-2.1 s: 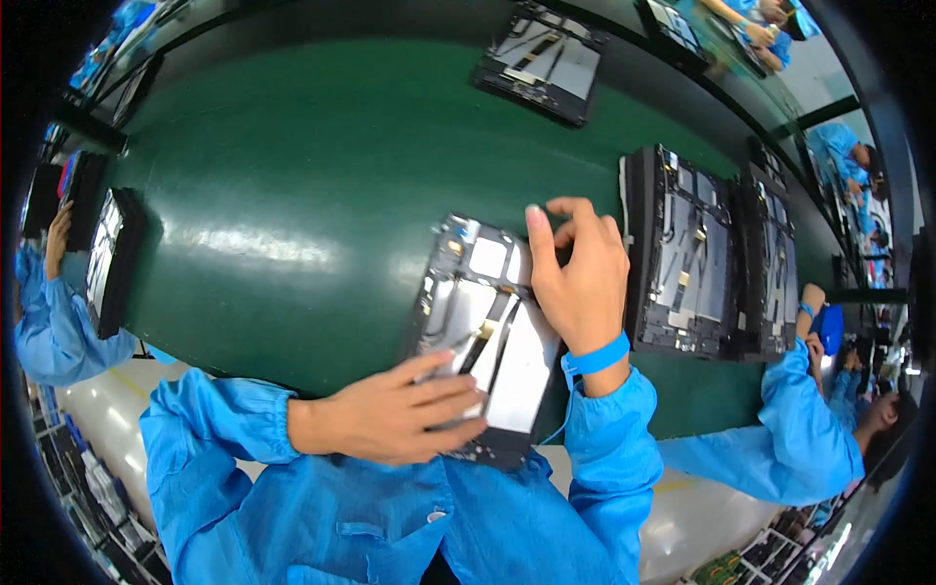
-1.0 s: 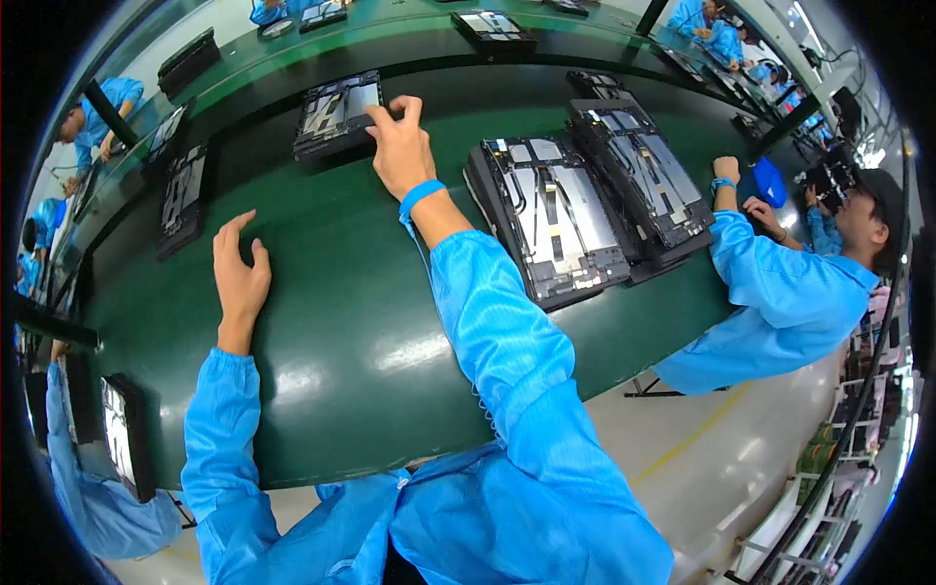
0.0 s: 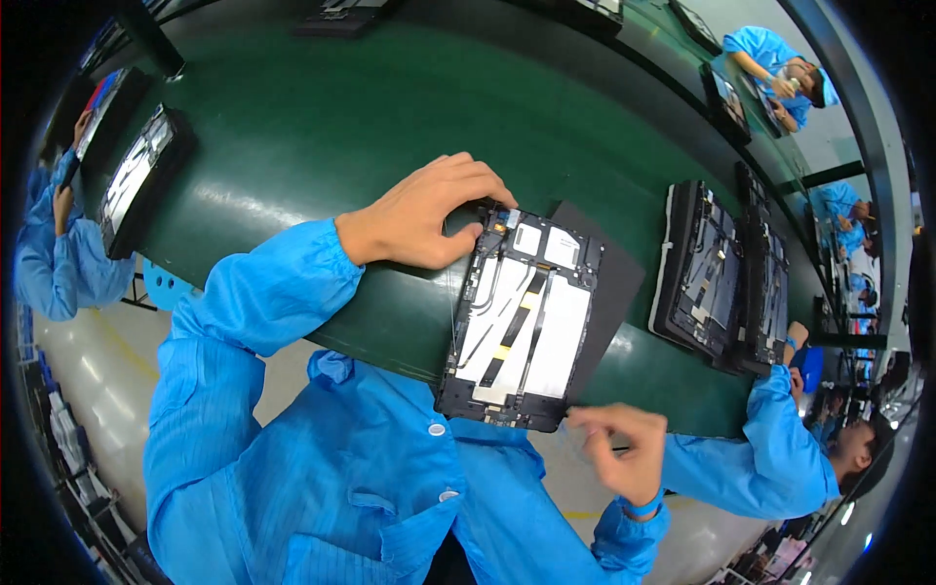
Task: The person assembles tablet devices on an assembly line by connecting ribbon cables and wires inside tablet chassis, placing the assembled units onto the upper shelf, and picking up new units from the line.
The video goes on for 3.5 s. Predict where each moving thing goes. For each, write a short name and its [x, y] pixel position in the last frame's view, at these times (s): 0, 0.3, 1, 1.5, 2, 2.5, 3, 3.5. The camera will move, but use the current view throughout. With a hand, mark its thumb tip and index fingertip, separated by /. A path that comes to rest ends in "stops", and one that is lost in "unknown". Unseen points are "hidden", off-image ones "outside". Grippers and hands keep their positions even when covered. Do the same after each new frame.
left hand: [468, 228]/[506, 200] [464, 265]/[522, 206] [461, 269]/[522, 213] [463, 267]/[519, 212] [457, 289]/[479, 264] [464, 311]/[484, 270] [513, 329]/[517, 288] [492, 309]/[534, 278]
right hand: [588, 428]/[569, 412] [563, 246]/[557, 218] [546, 251]/[551, 245] [549, 283]/[561, 277] [555, 293]/[568, 285] [553, 306]/[564, 297] [582, 301]/[591, 295] [586, 302]/[597, 300]

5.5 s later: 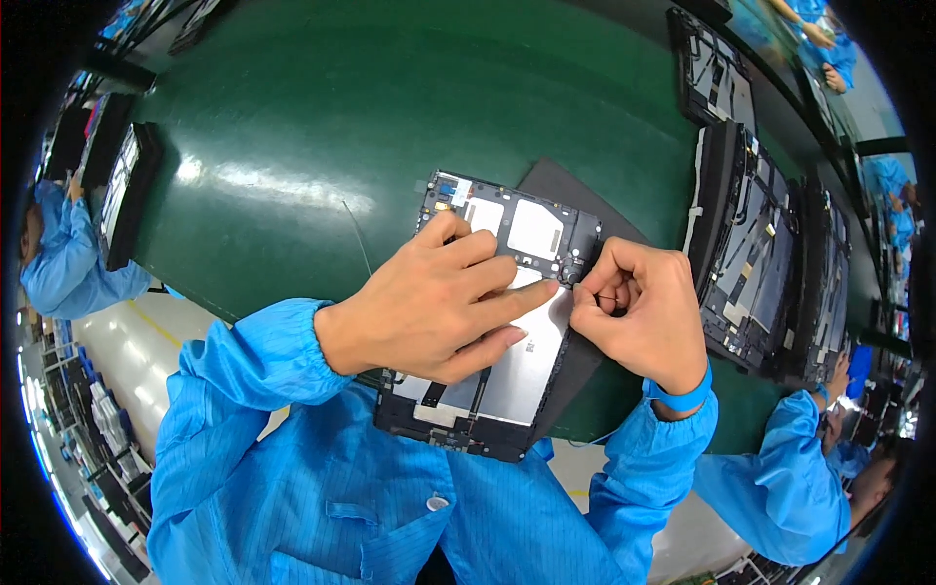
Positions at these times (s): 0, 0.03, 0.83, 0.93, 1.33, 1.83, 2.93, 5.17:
open tablet chassis on black foam pad: [488, 314] [488, 314] [485, 317] [485, 317] [486, 313] [490, 314] [466, 318] [471, 313]
left hand: [503, 334]/[553, 289] [503, 334]/[553, 289] [508, 331]/[549, 289] [507, 333]/[547, 290] [511, 330]/[549, 289] [511, 331]/[555, 290] [417, 263]/[401, 247] [397, 338]/[406, 309]
right hand: [579, 304]/[597, 302] [579, 304]/[597, 302] [567, 250]/[575, 239] [563, 248]/[571, 237] [575, 268]/[583, 212] [573, 284]/[588, 214] [637, 218]/[652, 185] [449, 268]/[438, 253]

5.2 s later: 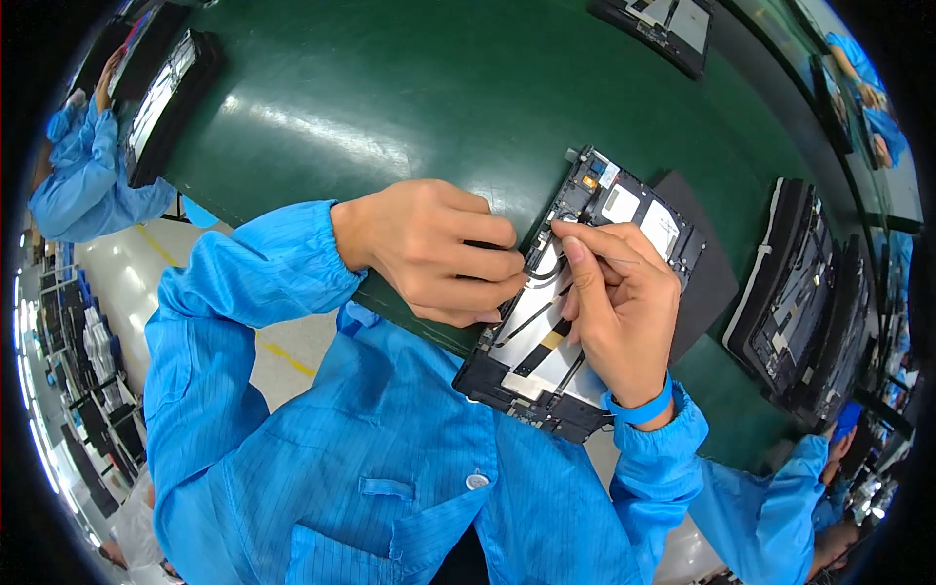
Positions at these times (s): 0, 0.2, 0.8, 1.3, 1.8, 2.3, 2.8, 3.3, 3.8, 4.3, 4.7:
open tablet chassis on black foam pad: [579, 297] [581, 294] [582, 303] [595, 300] [585, 293] [594, 293] [627, 297] [691, 144] [729, 14] outside outside
open tablet chassis on black foam pad: [658, 26] [658, 26] [658, 26] [658, 26] [658, 26] [658, 26] [658, 26] [658, 26] [658, 26] outside [553, 236]
left hand: [493, 308]/[510, 280] [495, 307]/[509, 279] [510, 292]/[522, 254] [525, 273]/[536, 232] [526, 259]/[555, 207] [524, 269]/[559, 225] [487, 406]/[599, 309] [585, 249]/[652, 144] outside outside [496, 282]/[500, 219]
right hand: [567, 249]/[556, 231] [567, 247]/[554, 231] [563, 227]/[562, 207] [572, 219]/[576, 197] [582, 208]/[590, 181] [588, 210]/[599, 173] [714, 277]/[738, 258] [686, 225]/[724, 190] [682, 77]/[702, 55] [592, 74]/[627, 33] [658, 197]/[664, 150]

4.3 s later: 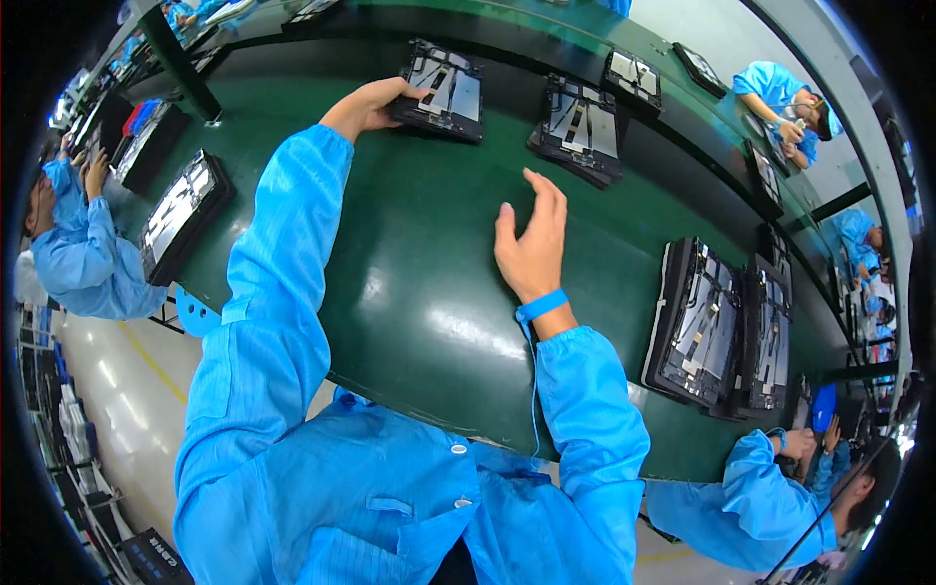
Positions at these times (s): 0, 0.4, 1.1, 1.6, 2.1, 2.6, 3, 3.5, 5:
open tablet chassis on black foam pad: [442, 91] [493, 335] [508, 397] [502, 386] [500, 386] [501, 388] [500, 389] [501, 390] [515, 391]
left hand: [428, 95]/[421, 100] [458, 372]/[456, 330] [490, 361]/[485, 336] [466, 363]/[459, 339] [469, 362]/[459, 341] [471, 362]/[462, 343] [472, 362]/[461, 345] [474, 361]/[459, 346] [493, 398]/[505, 356]
right hand: [510, 213]/[532, 175] [561, 295]/[559, 262] [567, 340]/[571, 318] [542, 333]/[548, 321] [542, 331]/[551, 324] [545, 335]/[549, 328] [535, 349]/[541, 338] [539, 366]/[545, 358] [563, 386]/[567, 378]

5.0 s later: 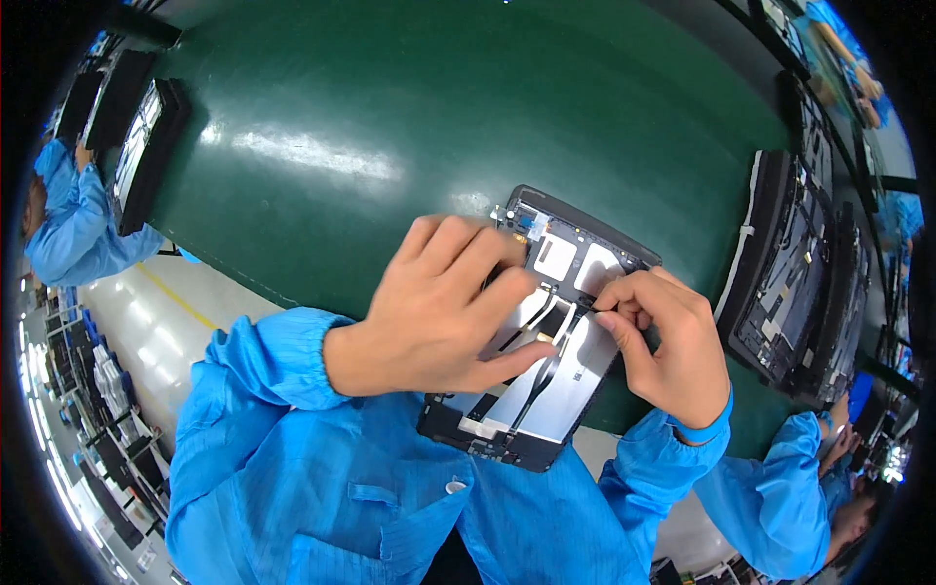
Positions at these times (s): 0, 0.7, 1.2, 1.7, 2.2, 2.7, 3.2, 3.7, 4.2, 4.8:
left hand: [507, 332]/[524, 278] [495, 340]/[532, 331] [551, 359]/[594, 320] [558, 361]/[593, 329] [554, 359]/[595, 326] [559, 362]/[598, 331] [514, 242]/[527, 206] [520, 218]/[540, 192] [439, 367]/[455, 333] [415, 406]/[442, 367]
right hand: [605, 324]/[612, 315] [635, 323]/[650, 319] [629, 334]/[644, 328] [629, 279]/[646, 277] [627, 297]/[647, 240] [622, 328]/[635, 242] [643, 294]/[662, 233] [644, 270]/[664, 233] [536, 313]/[508, 311] [540, 323]/[523, 331]

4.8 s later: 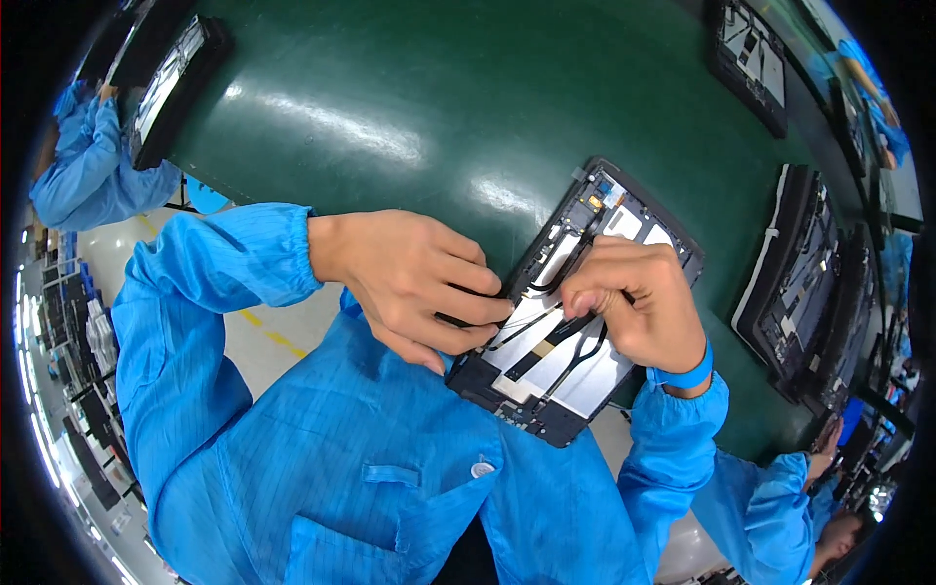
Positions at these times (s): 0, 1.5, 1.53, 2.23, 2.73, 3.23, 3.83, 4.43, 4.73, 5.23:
open tablet chassis on black foam pad: [576, 304] [585, 297] [586, 300] [596, 301] [599, 300] [600, 297] [592, 287] [696, 176] [753, 56] [745, 22]
open tablet chassis on black foam pad: [750, 58] [750, 58] [750, 58] [750, 58] [750, 58] [750, 58] [750, 58] [750, 58] [750, 58] outside
left hand: [444, 366]/[478, 327] [489, 309]/[507, 281] [491, 307]/[509, 278] [493, 305]/[515, 273] [519, 287]/[538, 245] [526, 277]/[529, 234] [524, 286]/[561, 225] [593, 272]/[660, 257] [718, 92]/[739, 80] outside
right hand: [584, 290]/[567, 297] [569, 249]/[560, 226] [572, 245]/[564, 222] [572, 233]/[569, 213] [573, 229]/[574, 204] [577, 230]/[577, 201] [588, 228]/[597, 183] [775, 225]/[800, 201] [755, 211]/[779, 180] [718, 199]/[743, 159]

